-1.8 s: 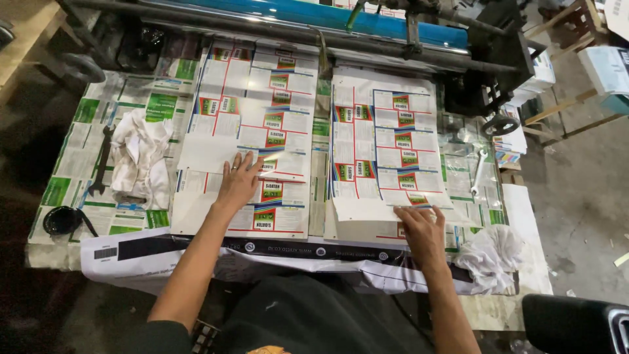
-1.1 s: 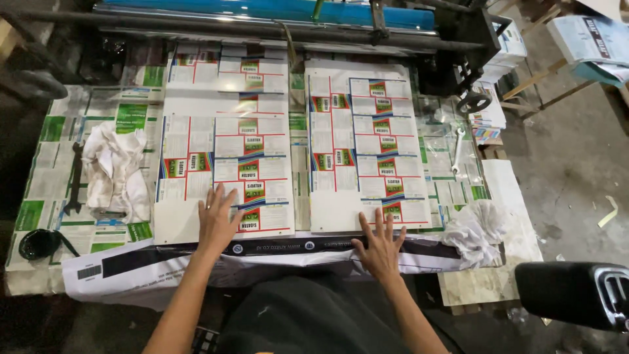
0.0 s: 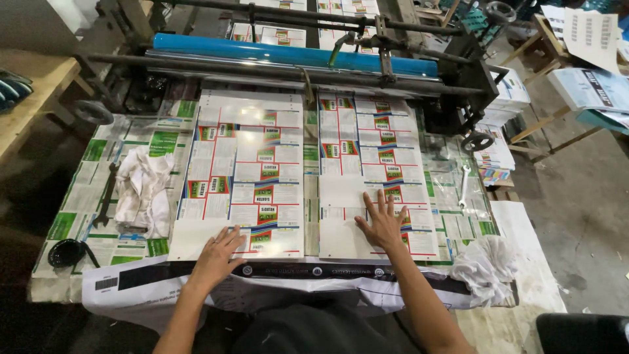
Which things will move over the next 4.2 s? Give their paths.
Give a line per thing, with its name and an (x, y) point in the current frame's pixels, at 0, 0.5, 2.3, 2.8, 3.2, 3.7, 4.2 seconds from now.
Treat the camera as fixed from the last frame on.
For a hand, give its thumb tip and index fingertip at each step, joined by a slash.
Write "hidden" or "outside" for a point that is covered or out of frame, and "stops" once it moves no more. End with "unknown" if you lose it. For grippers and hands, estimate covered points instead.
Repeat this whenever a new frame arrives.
printed label sheet: (243, 174) (252, 166) (277, 135) (272, 143) (264, 147) (259, 153) (251, 158)
printed label sheet: (378, 234) (378, 234) (378, 234) (378, 234) (378, 234) (378, 234) (391, 135)
left hand: (243, 262)/(244, 237) (253, 264)/(250, 233) (296, 171)/(277, 156) (296, 173)/(278, 157) (296, 174)/(277, 159) (289, 196)/(276, 181) (249, 256)/(254, 229)
right hand: (355, 218)/(365, 193) (360, 203)/(372, 179) unknown

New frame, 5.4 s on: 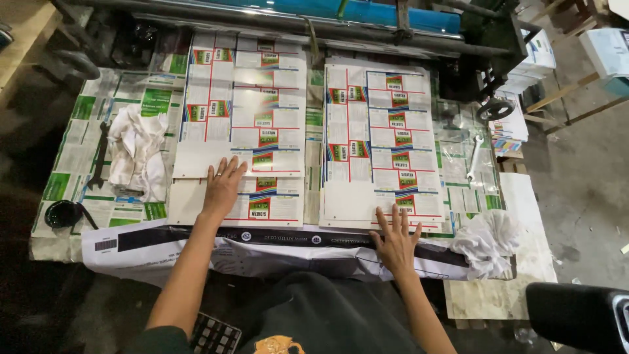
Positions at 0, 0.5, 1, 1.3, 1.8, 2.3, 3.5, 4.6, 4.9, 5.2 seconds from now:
printed label sheet: (243, 101) (251, 79) (253, 63) (253, 63) hidden hidden hidden hidden hidden hidden
printed label sheet: (241, 202) (241, 202) (241, 202) (241, 202) (249, 135) (250, 138) (245, 99) (242, 59) (242, 59) hidden
printed label sheet: hidden hidden hidden hidden hidden hidden (238, 196) (238, 196) (243, 136) (225, 133)
printed label sheet: (381, 141) (382, 141) (385, 108) (378, 101) (376, 77) (376, 77) hidden hidden hidden hidden
printed label sheet: hidden hidden (389, 183) (389, 183) (389, 183) (379, 143) (381, 141) (359, 118) (362, 105) (368, 71)
left hand: (234, 180)/(244, 163) (245, 146)/(249, 130) (258, 225)/(252, 195) (243, 231)/(246, 202) (239, 223)/(244, 212) (235, 203)/(239, 188) (243, 168)/(244, 146) (245, 235)/(244, 196) (243, 224)/(244, 203) (228, 197)/(227, 185)
right hand: (372, 232)/(380, 208) (366, 228)/(378, 202) (362, 190)/(374, 165) (358, 175)/(370, 151) (371, 231)/(373, 199) (398, 208)/(390, 197) (364, 235)/(374, 209) (363, 197)/(372, 170) (365, 179)/(374, 153) (363, 211)/(371, 180)

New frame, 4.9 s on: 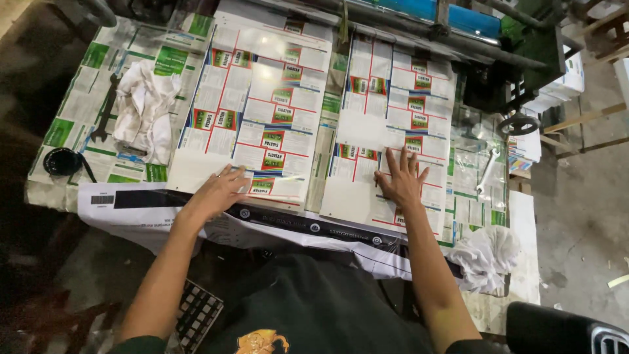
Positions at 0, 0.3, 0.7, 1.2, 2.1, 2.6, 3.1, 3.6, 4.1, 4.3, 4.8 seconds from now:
printed label sheet: (258, 110) (242, 105) (268, 103) (262, 80) (266, 63) (281, 37) (281, 37) hidden hidden hidden hidden
printed label sheet: hidden hidden hidden (248, 173) (248, 173) (248, 173) (248, 173) (268, 100) (261, 103) (259, 93) (262, 73)
printed label sheet: (395, 98) (412, 62) (412, 62) (412, 62) hidden hidden hidden hidden hidden hidden hidden
printed label sheet: (383, 192) (383, 192) (383, 192) (404, 144) (404, 138) (410, 132) (413, 103) (415, 88) (416, 61) stops
printed label sheet: hidden hidden hidden hidden hidden hidden (417, 179) (417, 179) (417, 179) (417, 179) (406, 139)
left hand: (245, 201)/(249, 179) (235, 172)/(236, 160) (250, 190)/(257, 179) (251, 160)/(257, 149) (271, 151)/(263, 128) (278, 157)/(266, 131) (258, 206)/(263, 169) (256, 187)/(260, 170) (255, 194)/(261, 175) (257, 183)/(261, 164) (260, 157)/(266, 139)
right hand: (374, 174)/(388, 150) (367, 206)/(381, 176) (383, 232)/(383, 207) (391, 226)/(395, 224) (377, 225)/(383, 207) (364, 224)/(381, 199) (370, 193)/(386, 168) (373, 167)/(389, 142) (378, 234)/(382, 200) (388, 229)/(385, 205) (390, 223)/(396, 220)

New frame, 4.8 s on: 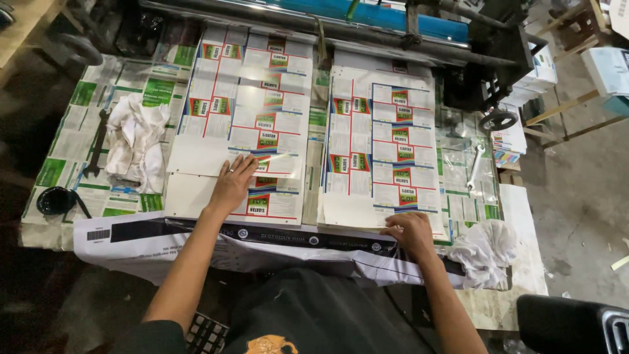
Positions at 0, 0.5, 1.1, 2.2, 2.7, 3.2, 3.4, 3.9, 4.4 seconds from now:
printed label sheet: (246, 98) (245, 87) (257, 66) hidden hidden hidden hidden hidden hidden
printed label sheet: (238, 200) (238, 200) (238, 200) (244, 131) (253, 117) (257, 102) (256, 89) (260, 68) (260, 68)
printed label sheet: (381, 148) (400, 146) (392, 126) (382, 87) (382, 87) hidden hidden hidden hidden
printed label sheet: hidden hidden (389, 195) (389, 195) (387, 168) (384, 162) (387, 164) (391, 130) (372, 126)
left hand: (252, 178)/(256, 160) (253, 152)/(254, 132) (257, 225)/(251, 186) (248, 209)/(254, 194) (255, 191)/(262, 176) (261, 159)/(267, 145) (261, 155)/(258, 139) (260, 227)/(260, 190) (252, 219)/(256, 206)
right hand: (385, 229)/(390, 226) (406, 204)/(406, 196) (364, 222)/(375, 196) (366, 244)/(373, 203) (387, 227)/(382, 220) (396, 218)/(391, 203) (398, 215)/(395, 202) (357, 218)/(366, 193) (356, 200)/(364, 175)

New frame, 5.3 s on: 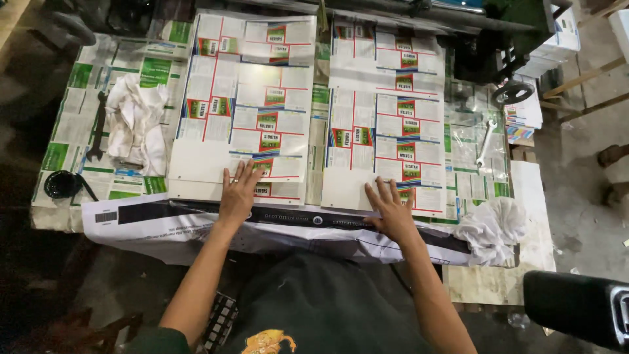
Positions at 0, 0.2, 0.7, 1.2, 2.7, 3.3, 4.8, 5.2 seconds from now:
printed label sheet: (246, 96) (244, 89) (241, 75) (248, 61) (262, 12) hidden hidden hidden
printed label sheet: hidden (235, 179) (235, 179) (235, 179) (245, 110) (246, 105) (256, 66) (254, 57)
printed label sheet: (384, 149) (384, 149) (387, 120) (391, 100) (388, 93) (387, 68) hidden hidden
printed label sheet: hidden hidden hidden hidden (385, 176) (385, 176) (393, 110) (396, 98)
left hand: (250, 186)/(260, 168) (250, 178)/(262, 158) (256, 155)/(264, 139) (258, 141)/(265, 125) (258, 205)/(263, 178) (260, 178)/(253, 177) (263, 142)/(270, 123) (268, 123)/(269, 102)
right hand: (366, 217)/(367, 184) (376, 213)/(371, 188) (390, 196)/(388, 191) (410, 170)/(404, 156) (361, 176)/(374, 149) (361, 169)/(374, 141) (377, 203)/(385, 202) (395, 188)/(394, 181)

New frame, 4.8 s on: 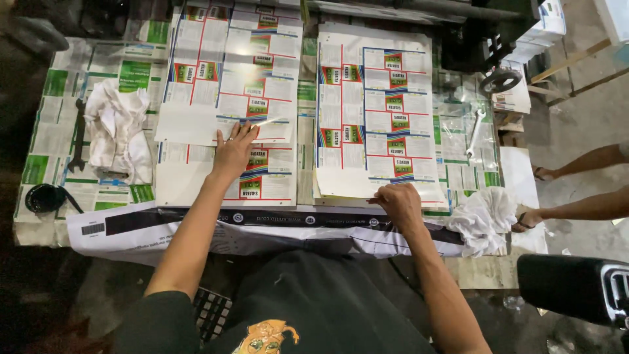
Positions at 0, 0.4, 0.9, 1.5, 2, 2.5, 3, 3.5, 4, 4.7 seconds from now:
printed label sheet: (233, 71) (231, 62) (233, 26) (233, 26) hidden hidden hidden hidden hidden hidden
printed label sheet: (228, 177) (228, 177) (228, 177) (228, 177) (225, 101) (219, 91) (226, 66) (223, 50) (222, 29) hidden
printed label sheet: hidden hidden hidden hidden hidden hidden (224, 161) (224, 161) (224, 161) (219, 104)
printed label sheet: (375, 113) (377, 101) (372, 102) (370, 82) (373, 68) (371, 34) (371, 34) hidden hidden hidden
printed label sheet: hidden hidden hidden (373, 174) (373, 174) (373, 174) (380, 119) (375, 107) (366, 102) (365, 76)
left hand: (251, 145)/(256, 126) (254, 125)/(254, 104) (263, 198)/(254, 162) (250, 216)/(252, 181) (240, 187)/(244, 170) (245, 177)/(246, 156) (248, 139)/(249, 120) (248, 121)/(246, 96) (259, 217)/(249, 180) (238, 199)/(241, 185)
right hand: (370, 200)/(378, 198) (387, 185)/(386, 178) (359, 210)/(366, 185) (354, 178)/(365, 151) (351, 154)/(363, 126) (363, 215)/(363, 177) (379, 199)/(375, 191) (386, 185)/(383, 172) (352, 205)/(359, 176) (353, 168)/(359, 141)

